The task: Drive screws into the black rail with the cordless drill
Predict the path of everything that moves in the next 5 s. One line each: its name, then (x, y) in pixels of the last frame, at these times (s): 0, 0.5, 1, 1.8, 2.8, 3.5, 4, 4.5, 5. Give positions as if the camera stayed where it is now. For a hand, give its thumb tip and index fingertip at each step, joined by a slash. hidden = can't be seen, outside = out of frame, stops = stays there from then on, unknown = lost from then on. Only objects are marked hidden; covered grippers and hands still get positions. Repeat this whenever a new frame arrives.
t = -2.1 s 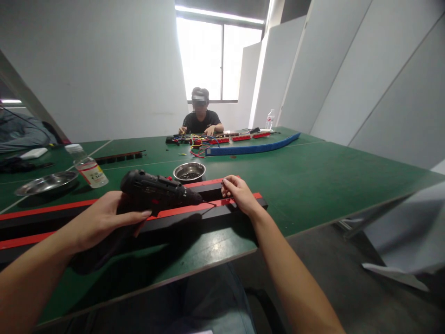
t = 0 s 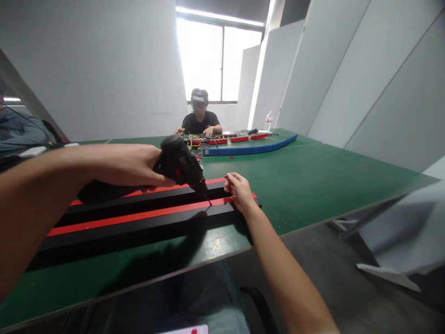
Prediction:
black cordless drill: (174, 165) (124, 193) (111, 196) (118, 199) (136, 204) (139, 199) (142, 194) (162, 196) (160, 196)
black rail with red strip: (136, 228) (136, 228) (136, 228) (136, 228) (120, 233) (94, 239) (114, 234) stops
left hand: (169, 178)/(170, 164) (136, 193)/(135, 204) (126, 194)/(129, 204) (131, 200)/(133, 210) (140, 212)/(137, 216) unknown
right hand: (227, 174)/(228, 178) (200, 166)/(201, 171) (188, 180)/(188, 176) (214, 167)/(218, 173) (245, 184)/(248, 191) (209, 191)/(210, 195) (218, 188)/(218, 192) (225, 189)/(226, 195) (223, 188)/(223, 196)

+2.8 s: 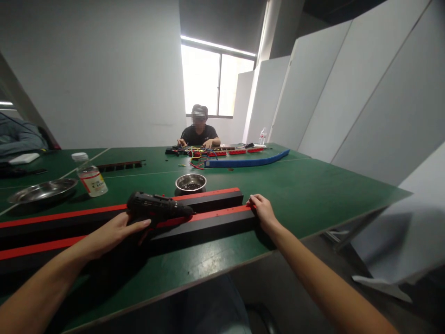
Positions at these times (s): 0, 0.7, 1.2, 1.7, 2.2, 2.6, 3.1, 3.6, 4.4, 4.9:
black cordless drill: (147, 215) (152, 209) (156, 205) (173, 207) (171, 207) (171, 206) (171, 207) (171, 206) (171, 207) (163, 198)
black rail with red strip: (139, 243) (114, 249) (154, 244) stops
right hand: (249, 195)/(251, 202) (215, 202)/(216, 206) (224, 199)/(223, 203) (230, 200)/(230, 206) (229, 199)/(228, 207) (229, 200)/(229, 207) (229, 201)/(230, 208) (228, 201)/(229, 209) stops

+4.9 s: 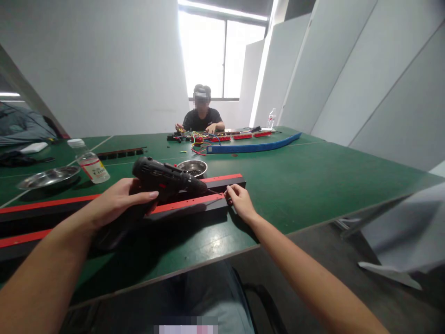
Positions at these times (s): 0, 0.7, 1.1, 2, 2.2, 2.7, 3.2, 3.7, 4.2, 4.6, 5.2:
black cordless drill: (156, 184) (193, 161) (211, 150) (207, 149) (201, 150) (151, 183) (134, 189) (138, 193) stops
right hand: (226, 186)/(227, 194) (225, 188)/(226, 196) (225, 188)/(226, 196) (226, 188)/(225, 196) (225, 189)/(225, 195) (223, 189)/(225, 192) (214, 170)/(216, 181) (214, 174)/(217, 184) stops

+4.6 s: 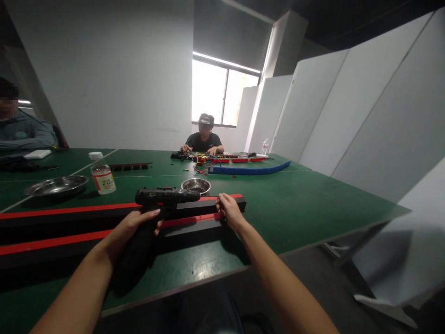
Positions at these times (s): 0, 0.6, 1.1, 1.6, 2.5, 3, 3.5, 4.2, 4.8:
black cordless drill: (155, 205) (156, 206) (156, 206) (155, 205) (158, 203) (154, 202) (155, 202) (155, 203) (164, 204)
black rail with red strip: (109, 214) (109, 214) (109, 214) (109, 214) (95, 217) (95, 216) (99, 216) (56, 222) (56, 222)
left hand: (162, 212)/(160, 225) (164, 212)/(160, 225) (165, 213)/(161, 225) (162, 212)/(159, 224) (164, 209)/(164, 218) (164, 208)/(163, 218) (164, 206)/(162, 218) (163, 207)/(162, 218) (172, 208)/(168, 217)
right hand: (219, 194)/(220, 203) (219, 194)/(220, 203) (219, 194)/(220, 203) (219, 190)/(217, 199) (223, 192)/(226, 201) (207, 195)/(212, 202) (198, 197)/(203, 202) (214, 179)/(210, 190) (224, 184)/(221, 194)

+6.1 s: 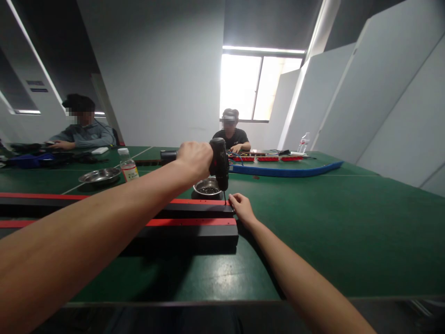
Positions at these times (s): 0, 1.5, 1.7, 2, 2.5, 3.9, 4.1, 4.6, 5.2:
black cordless drill: (216, 160) (139, 196) (141, 197) (146, 198) (147, 199) hidden (152, 205) stops
left hand: (208, 171)/(209, 159) (152, 196)/(153, 199) (154, 198)/(154, 201) (155, 200)/(155, 207) (156, 203)/(156, 210) unknown

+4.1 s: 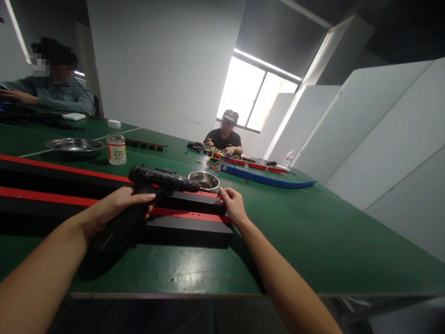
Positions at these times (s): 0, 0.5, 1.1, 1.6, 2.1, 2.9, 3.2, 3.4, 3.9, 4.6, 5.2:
black cordless drill: (151, 188) (151, 188) (151, 188) (151, 189) (151, 188) (151, 156) (149, 146) (162, 145) (192, 146) (189, 145) (141, 156)
black rail with red strip: (92, 182) (92, 182) (92, 182) (92, 182) (92, 182) (92, 182) (92, 182) (92, 182) (92, 182) (92, 182) (114, 188)
left hand: (158, 197)/(154, 203) (158, 196)/(154, 204) (159, 197)/(154, 206) (158, 197)/(154, 206) (158, 196)/(152, 207) (161, 171)/(144, 176) (155, 160)/(139, 160) (166, 158)/(154, 160) (190, 152)/(182, 140) (192, 153)/(181, 141) (152, 174)/(131, 177)
right hand: (220, 188)/(219, 197) (220, 188)/(219, 197) (219, 189)/(219, 198) (219, 189)/(219, 199) (217, 190)/(217, 200) (216, 191)/(216, 200) (216, 191)/(215, 200) (215, 191)/(216, 200) (215, 192)/(215, 201) (215, 191)/(215, 201) (224, 198)/(225, 204)

